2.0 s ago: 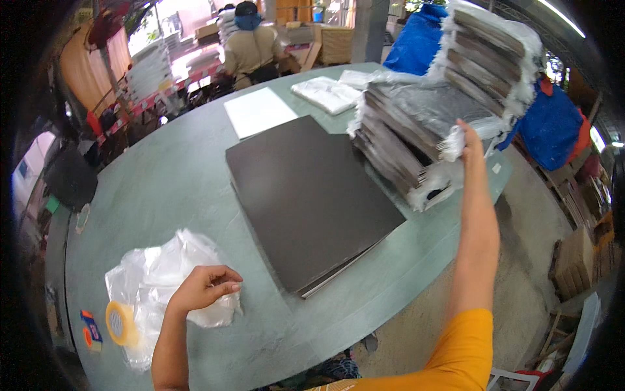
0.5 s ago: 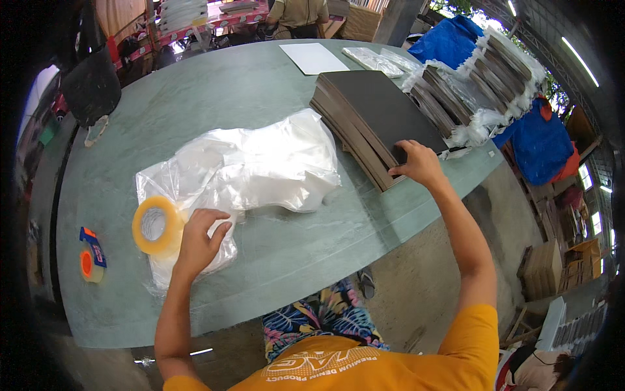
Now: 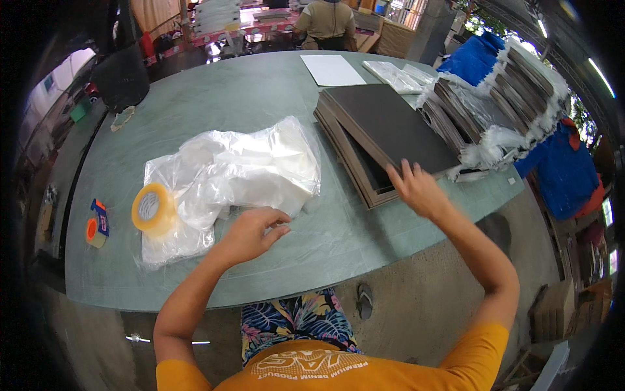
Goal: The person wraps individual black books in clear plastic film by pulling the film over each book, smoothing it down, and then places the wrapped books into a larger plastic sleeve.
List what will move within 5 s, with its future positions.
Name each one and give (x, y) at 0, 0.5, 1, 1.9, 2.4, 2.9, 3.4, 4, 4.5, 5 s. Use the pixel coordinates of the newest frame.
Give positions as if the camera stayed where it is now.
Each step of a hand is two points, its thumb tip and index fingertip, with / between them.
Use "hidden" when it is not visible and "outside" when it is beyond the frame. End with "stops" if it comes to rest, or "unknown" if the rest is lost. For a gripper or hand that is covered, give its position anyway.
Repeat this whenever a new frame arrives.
bunch of black boards with white backs: (386, 130) (398, 155) (388, 199) (267, 322) (271, 331) (257, 332) (250, 328) stops
left hand: (286, 230)/(286, 220) (337, 120)/(321, 118) (328, 225)/(313, 211) (217, 338)/(193, 314) (212, 337)/(200, 311) (197, 331)/(183, 321) (196, 332)/(185, 324) (201, 336)/(183, 321) stops
right hand: (411, 188)/(394, 166) (463, 188)/(457, 188) (456, 221)/(447, 218) (371, 306)/(364, 291) (246, 333)/(248, 315) (197, 332)/(184, 319) (199, 329)/(188, 318) (200, 326)/(187, 315) stops

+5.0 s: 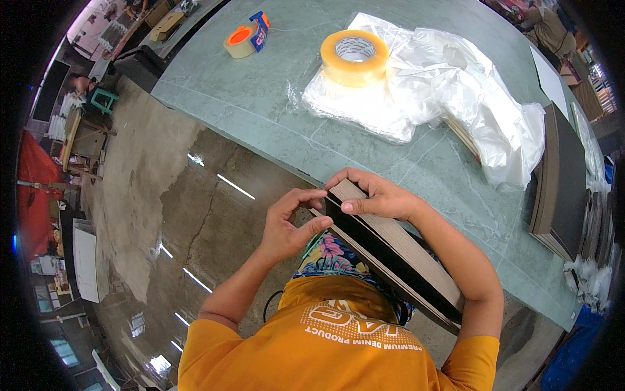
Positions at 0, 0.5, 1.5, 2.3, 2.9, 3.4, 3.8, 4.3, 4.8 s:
left hand: (329, 222)/(324, 192) (331, 219)/(331, 186) (337, 214)/(337, 185) (334, 211)/(331, 182) (338, 210)/(338, 180) (337, 212)/(333, 189) (337, 213)/(331, 191) (341, 215)/(332, 191) (357, 225)/(342, 190)
right hand: (343, 210)/(330, 188) (343, 207)/(330, 185) (346, 197)/(333, 186) (348, 193)/(334, 185) (350, 192)/(336, 184) (351, 193)/(337, 184) (351, 194)/(337, 184) (351, 195)/(337, 185) (402, 285)/(421, 242)

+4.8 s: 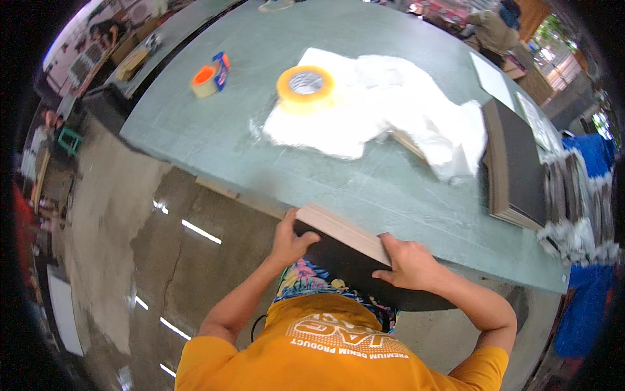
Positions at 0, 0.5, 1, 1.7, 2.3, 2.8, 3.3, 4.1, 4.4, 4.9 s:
bunch of black boards with white backs: (361, 262) (405, 228) (405, 217) stops
large yellowish tape roll: (306, 88) (306, 88) (306, 88) (307, 88) (323, 28) (358, 94) (336, 65) (334, 92) stops
clear plastic film sheet: (415, 106) (415, 106) (415, 106) (415, 106) (415, 106) (415, 106) (415, 106) (421, 110) (418, 72) (350, 289)
left hand: (325, 234)/(307, 207) (488, 237)/(472, 185) (434, 127)/(436, 114) (297, 76)/(284, 73) (292, 45)/(283, 36) (306, 138)/(310, 87) (303, 63)/(298, 75) (435, 90)/(438, 90) (409, 28)/(413, 32) (361, 274)/(360, 271)
right hand: (378, 280)/(386, 239) (413, 265)/(438, 233) (439, 232)/(456, 216) (513, 219)/(509, 207) (335, 64)/(354, 55) (396, 163)/(394, 128) (460, 71)/(456, 72) (543, 245)/(532, 253) (532, 226)/(518, 237) (485, 243)/(455, 238)

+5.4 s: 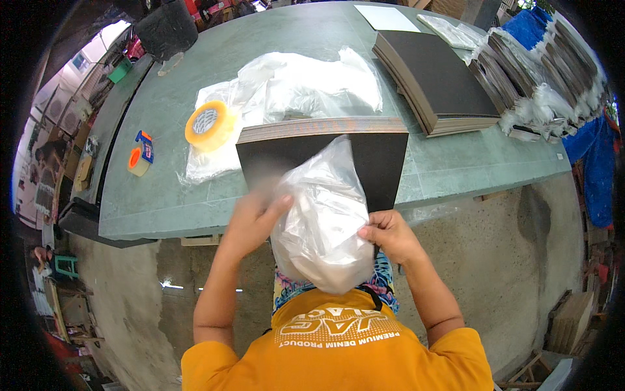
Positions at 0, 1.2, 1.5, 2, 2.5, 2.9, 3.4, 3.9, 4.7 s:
bunch of black boards with white backs: (327, 161) (327, 161) (327, 161) (327, 161) (327, 161) (327, 161) (327, 161) (327, 161) (321, 198)
clear plastic film sheet: (322, 220) (307, 216) (248, 219) (282, 207) (318, 232) (287, 267) (284, 228) (298, 236) (285, 272)
left hand: (277, 194)/(275, 181) (198, 213)/(197, 208) (212, 202)/(208, 189) (210, 192)/(196, 183) (319, 224)/(319, 233) (276, 283)/(280, 275) (285, 287)/(289, 266) (284, 273)/(274, 265) (234, 273)/(249, 247)
right hand: (359, 233)/(357, 233) (423, 186)/(408, 188) (369, 205)/(368, 209) (371, 212)/(372, 218) (342, 233)/(338, 237) (388, 290)/(381, 280) (410, 217)/(401, 201) (449, 141)/(461, 123) (423, 255)/(411, 242)

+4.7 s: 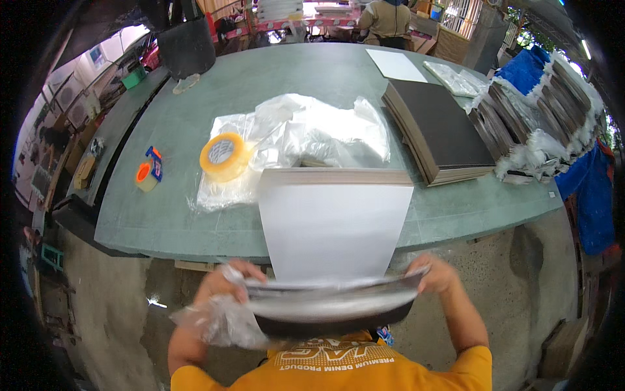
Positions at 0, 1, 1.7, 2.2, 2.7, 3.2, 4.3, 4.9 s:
bunch of black boards with white backs: (332, 239) (329, 249) (330, 246) (332, 243) (338, 262) (338, 241) (351, 237) (351, 237)
clear plastic film sheet: (303, 303) (317, 324) (322, 322) (327, 343) (328, 354) (290, 311) (348, 298) (343, 272)
left hand: (244, 301)/(259, 278) (280, 313)/(282, 314) (286, 300)/(281, 291) (294, 293)/(289, 277) (292, 314)/(286, 309) (312, 362)/(321, 357) (369, 276)/(363, 269) (334, 227)/(323, 218)
right hand: (419, 293)/(409, 282) (377, 303)/(372, 303) (376, 292)/(378, 287) (361, 271)/(372, 257) (400, 318)/(380, 310) (353, 359)/(325, 348) (387, 232)/(382, 216) (380, 254)/(382, 253)

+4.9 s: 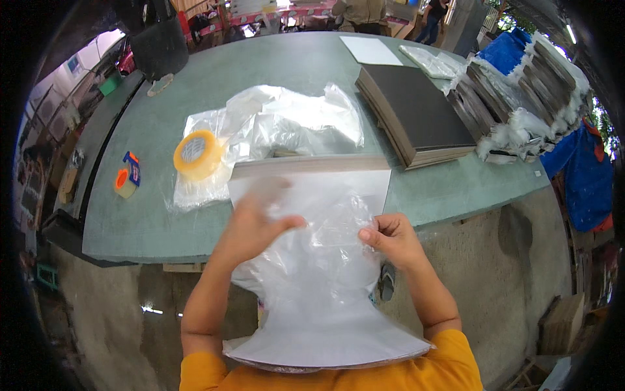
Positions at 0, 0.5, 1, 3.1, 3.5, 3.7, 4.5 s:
bunch of black boards with white backs: (312, 225) (312, 225) (312, 225) (312, 225) (303, 239) (309, 235) (313, 239)
clear plastic film sheet: (317, 264) (284, 227) (318, 276) (252, 225) (284, 213) (291, 282) (282, 318)
left hand: (302, 219)/(291, 210) (201, 200)/(196, 191) (319, 248)/(313, 253) (195, 217)/(192, 204) (214, 219)/(221, 191) (219, 285)/(231, 265) (310, 338)/(309, 333)
right hand: (354, 243)/(357, 242) (360, 234)/(358, 239) (346, 281)/(340, 290) (383, 222)/(375, 202) (407, 214)/(401, 189) (410, 266)/(396, 253) (348, 350)/(325, 337)

